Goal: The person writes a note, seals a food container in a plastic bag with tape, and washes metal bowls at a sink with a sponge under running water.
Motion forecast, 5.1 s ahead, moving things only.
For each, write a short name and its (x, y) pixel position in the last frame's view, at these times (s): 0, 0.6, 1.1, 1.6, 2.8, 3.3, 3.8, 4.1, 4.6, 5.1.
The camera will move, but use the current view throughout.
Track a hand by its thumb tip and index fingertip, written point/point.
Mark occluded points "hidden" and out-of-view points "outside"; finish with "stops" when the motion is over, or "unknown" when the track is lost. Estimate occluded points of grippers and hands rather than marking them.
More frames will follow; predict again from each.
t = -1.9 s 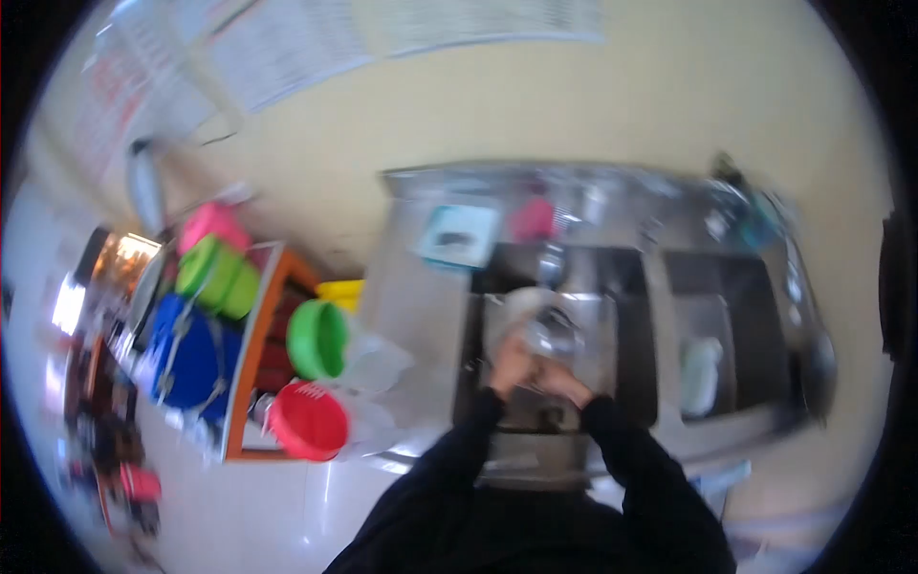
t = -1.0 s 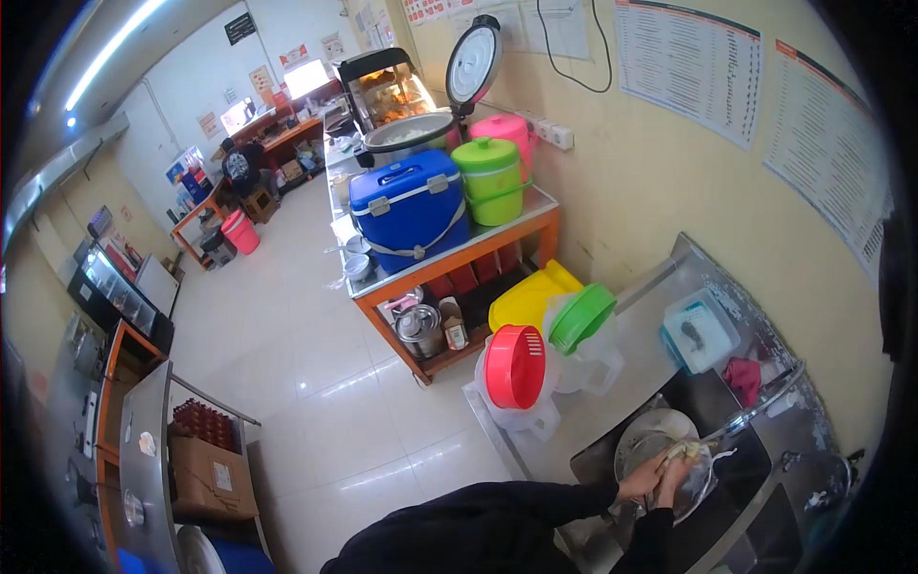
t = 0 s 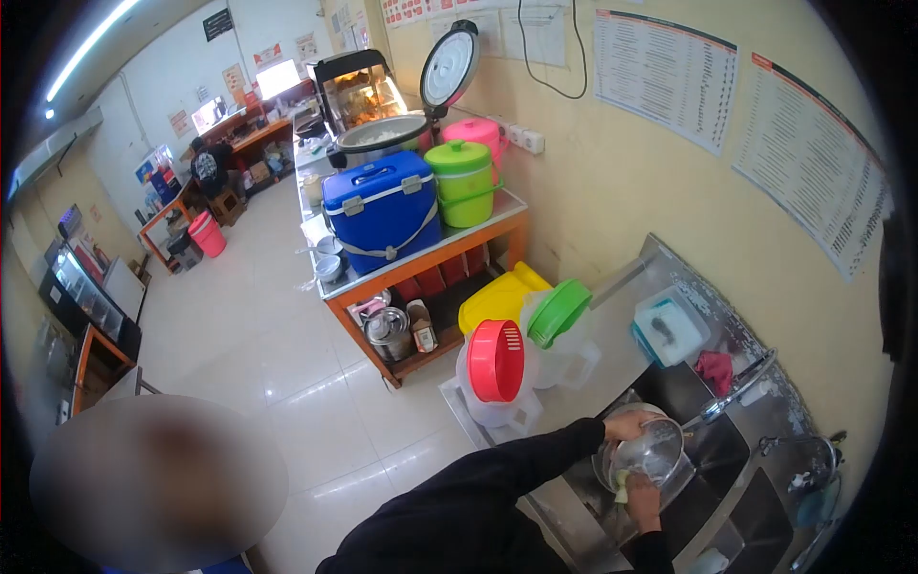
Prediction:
stainless steel bowl: (648, 452) (675, 445) (650, 474) (675, 459) (692, 472) (656, 466) (646, 455) (626, 451) (637, 437) (657, 445)
yellow sponge: (624, 485) (631, 477) (646, 489) (667, 507) (658, 509) (659, 485) (666, 482) (657, 388) (672, 343) (672, 343)
left hand: (648, 434)/(667, 414) (650, 442)/(660, 417) (654, 473)/(649, 465) (667, 419)/(668, 438) (694, 457)/(693, 460) (671, 438)/(672, 445) (657, 431)/(656, 437) (646, 439)/(648, 436) (644, 430)/(647, 430) (673, 443)/(671, 440)
right hand: (627, 488)/(629, 477) (639, 483)/(640, 472) (645, 502)/(653, 482) (692, 496)/(685, 494) (666, 502)/(669, 497) (670, 483)/(677, 477) (683, 476)/(686, 469) (674, 382)/(682, 370) (673, 411)/(673, 407) (690, 437)/(688, 432)

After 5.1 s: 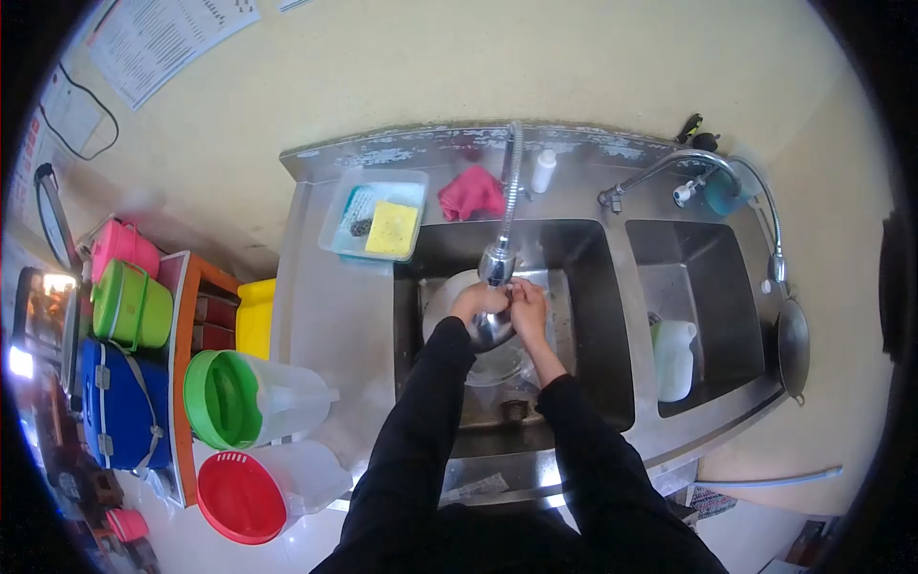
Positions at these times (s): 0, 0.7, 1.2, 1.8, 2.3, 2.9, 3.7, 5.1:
stainless steel bowl: (491, 323) (487, 306) (467, 307) (484, 316) (475, 299) (472, 349) (442, 333) (490, 285)
left hand: (505, 302)/(501, 298) (504, 331)/(500, 326) (465, 307)/(471, 296) (444, 306)/(467, 322) (423, 301)/(451, 295) (429, 314)/(456, 321) (403, 321)/(432, 325) (513, 322)/(510, 309)
right hand: (514, 285)/(507, 281) (519, 308)/(515, 312) (485, 341)/(484, 300) (465, 301)/(481, 287) (466, 342)/(467, 312) (461, 311)/(472, 300) (467, 284)/(465, 272) (539, 325)/(552, 312)

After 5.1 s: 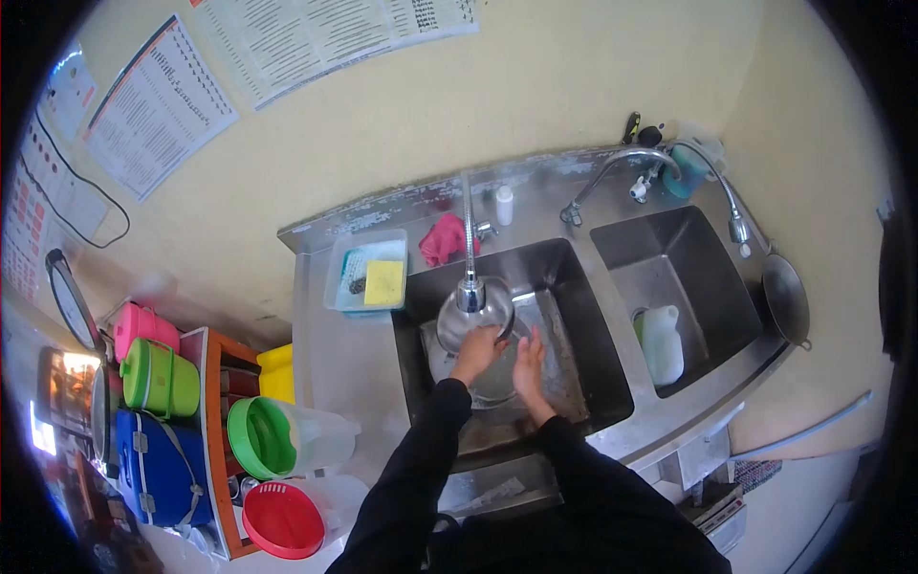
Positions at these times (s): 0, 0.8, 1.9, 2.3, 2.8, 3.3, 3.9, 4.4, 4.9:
stainless steel bowl: (475, 314) (477, 352) (514, 332) (539, 318) (468, 333) (477, 330) (476, 327) (466, 364) (481, 368)
left hand: (501, 342)/(497, 331) (483, 387)/(486, 382) (488, 331)/(505, 327) (463, 311)/(477, 312) (454, 360)/(450, 352) (442, 348)/(440, 339) (450, 356)/(446, 340) (446, 385)/(447, 371) (460, 390)/(455, 371)
right hand: (521, 339)/(534, 326) (548, 354)/(551, 348) (535, 357)/(550, 329) (562, 346)/(579, 311) (496, 355)/(516, 325) (481, 372)/(466, 358) (483, 377)/(474, 368) (509, 371)/(509, 363) (492, 225)/(489, 217)

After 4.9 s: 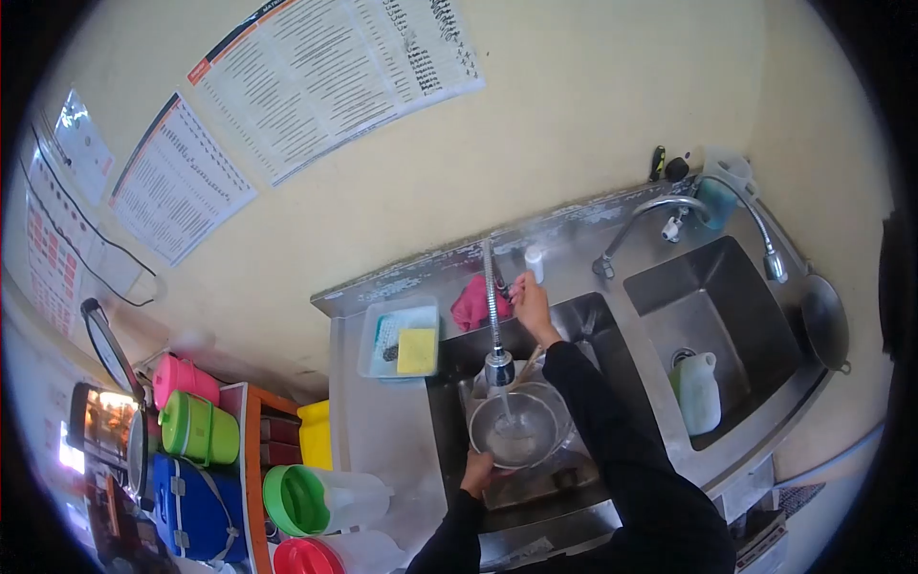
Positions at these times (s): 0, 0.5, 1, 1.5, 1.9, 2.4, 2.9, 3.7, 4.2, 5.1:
stainless steel bowl: (515, 429) (519, 439) (564, 425) (556, 474) (594, 528) (672, 564) outside hidden outside outside
left hand: (494, 452)/(489, 433) (488, 472)/(492, 435) (469, 477)/(464, 445) (504, 490)/(501, 461) (508, 540)/(495, 538) outside outside outside outside outside
right hand: (521, 288)/(517, 281) (531, 316)/(527, 307) (634, 408)/(624, 344) (618, 456)/(604, 432) (662, 486)/(670, 458) (738, 453)/(763, 408) (605, 537)/(606, 515) outside outside unknown

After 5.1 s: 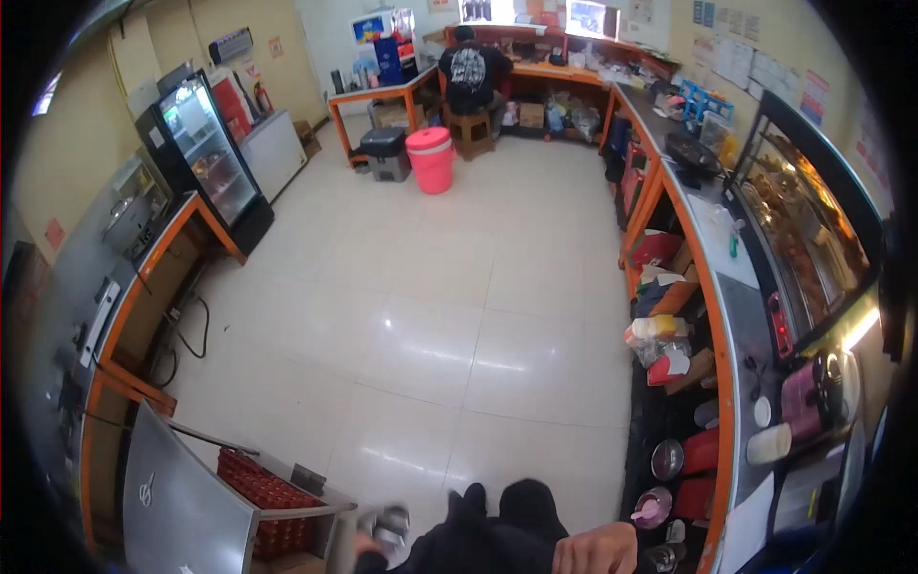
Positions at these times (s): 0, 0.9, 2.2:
stainless steel bowl: (384, 528) (462, 310) hidden
left hand: (375, 538)/(370, 530) (457, 304)/(451, 313) unknown
right hand: outside (584, 107)/(585, 117) unknown

